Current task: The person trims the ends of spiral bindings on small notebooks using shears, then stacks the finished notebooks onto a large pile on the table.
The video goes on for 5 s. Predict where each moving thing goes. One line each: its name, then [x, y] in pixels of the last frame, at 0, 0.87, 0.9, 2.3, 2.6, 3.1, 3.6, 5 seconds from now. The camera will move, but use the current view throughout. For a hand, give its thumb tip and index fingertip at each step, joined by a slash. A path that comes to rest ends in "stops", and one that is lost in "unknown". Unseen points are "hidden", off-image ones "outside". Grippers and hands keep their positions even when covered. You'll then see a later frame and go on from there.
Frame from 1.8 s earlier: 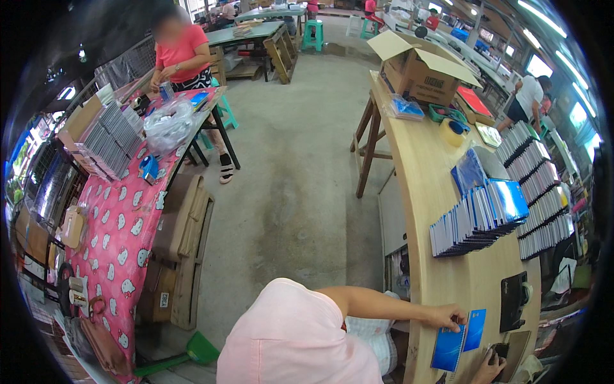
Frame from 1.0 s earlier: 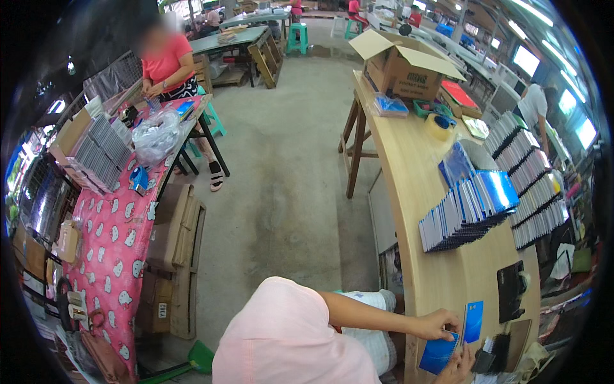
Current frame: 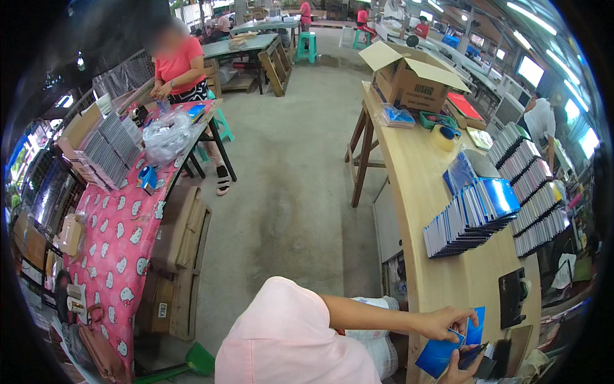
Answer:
small blue spiral notebook: [438, 354] [435, 334] [436, 334] [448, 331] [433, 335] [426, 336] [425, 335] [474, 316]
blue-handled shears: [470, 354] [498, 344] [498, 344] [485, 357] [501, 362] [498, 352] [512, 351] [527, 312]
left hand: [454, 343]/[473, 325] [449, 325]/[466, 305] [449, 325]/[466, 304] [449, 341]/[470, 333] [459, 324]/[472, 319] [450, 327]/[465, 324] [452, 323]/[465, 315] [512, 277]/[506, 284]
right hand: [451, 351]/[481, 340] [453, 332]/[465, 328] [453, 332]/[465, 327] [441, 340]/[447, 338] [449, 347]/[467, 346] [452, 345]/[467, 340] [465, 343]/[479, 335] [467, 338]/[470, 326]

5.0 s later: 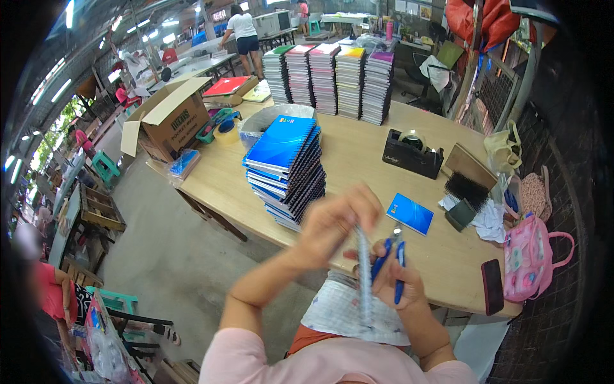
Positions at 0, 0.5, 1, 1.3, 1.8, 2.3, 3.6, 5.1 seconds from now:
small blue spiral notebook: [364, 274] [294, 154] [283, 142] stops
small blue spiral notebook: [410, 213] [410, 213] [410, 213] [408, 212] [400, 194] [396, 210] [402, 241] [402, 243]
blue-handled shears: [391, 257] [446, 255] [464, 263] [471, 267] stops
black spiral coil: hidden hidden hidden hidden hidden [447, 229] [438, 236] [429, 247]
left hand: [351, 214]/[359, 217] [266, 146]/[271, 115] [371, 200]/[372, 185] [397, 206]/[401, 192] [379, 197]/[382, 181] [381, 214]/[385, 195] [398, 241]/[398, 232] [401, 241]/[395, 235]
right hand: [397, 267]/[392, 249] [414, 254]/[425, 237] [449, 265]/[462, 251] [452, 226]/[457, 219] [459, 187]/[462, 181] [448, 232]/[446, 221] [439, 243]/[440, 232] [420, 253]/[425, 245]

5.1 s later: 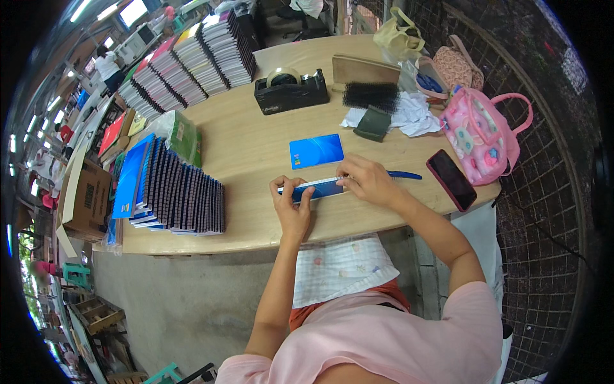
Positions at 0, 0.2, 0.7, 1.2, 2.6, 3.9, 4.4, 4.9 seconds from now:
small blue spiral notebook: [315, 189] [314, 190] [320, 193] [332, 194] [331, 203] [297, 192] [315, 198] [294, 203]
blue-handled shears: [400, 176] [400, 176] [400, 176] [400, 176] [400, 176] [324, 192] [340, 190] [356, 190]
dark green rubber pad: [373, 123] [373, 123] [354, 178] [351, 168] [364, 139] [368, 145] stops
black spiral coil: [345, 179] [361, 180] [364, 191] [355, 189] [341, 190] [301, 186] [332, 189] [297, 192]
left hand: [312, 188]/[302, 186] [316, 189]/[302, 185] [324, 193]/[302, 184] [334, 194]/[312, 184] [311, 194]/[291, 165] [296, 200]/[264, 180] [316, 213]/[307, 194] [270, 184]/[273, 172]
right hand: [338, 190]/[340, 178] [352, 154]/[353, 135] [351, 185]/[347, 177] [353, 172]/[349, 175] [369, 161]/[375, 131] [328, 204]/[334, 172] [322, 195]/[322, 188] [362, 200]/[365, 174]

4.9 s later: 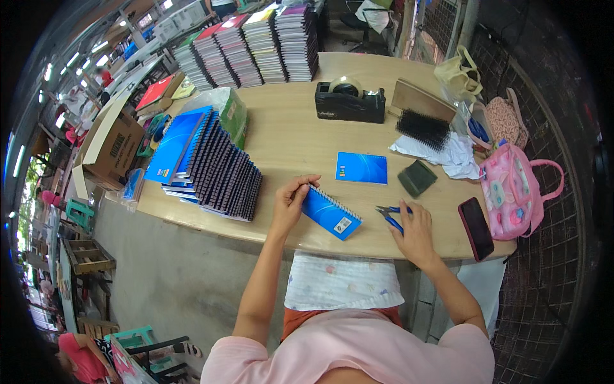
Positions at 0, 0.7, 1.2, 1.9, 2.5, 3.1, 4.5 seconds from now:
small blue spiral notebook: [330, 212] [334, 239] [339, 235] [134, 169] [174, 83] [184, 131] [184, 131]
small blue spiral notebook: [362, 167] [362, 167] [362, 167] [362, 167] [362, 167] [362, 167] [346, 206]
blue-handled shears: [391, 215] [352, 200] [362, 202] [423, 180] [429, 194] [408, 226] [431, 221]
black spiral coil: [336, 203] [345, 235] [350, 230] [117, 133] [173, 67] [203, 131] [203, 131]
left hand: [312, 188]/[317, 176] [330, 217]/[336, 192] [332, 213]/[336, 190] [100, 140]/[101, 124] [154, 75]/[151, 72] [237, 188]/[225, 157] [341, 204]/[336, 197]
right hand: [392, 226]/[401, 202] [356, 212]/[357, 187] [365, 201]/[361, 179] [422, 191]/[428, 161] [428, 203]/[431, 184] [404, 235]/[412, 209] [392, 193]/[387, 185]

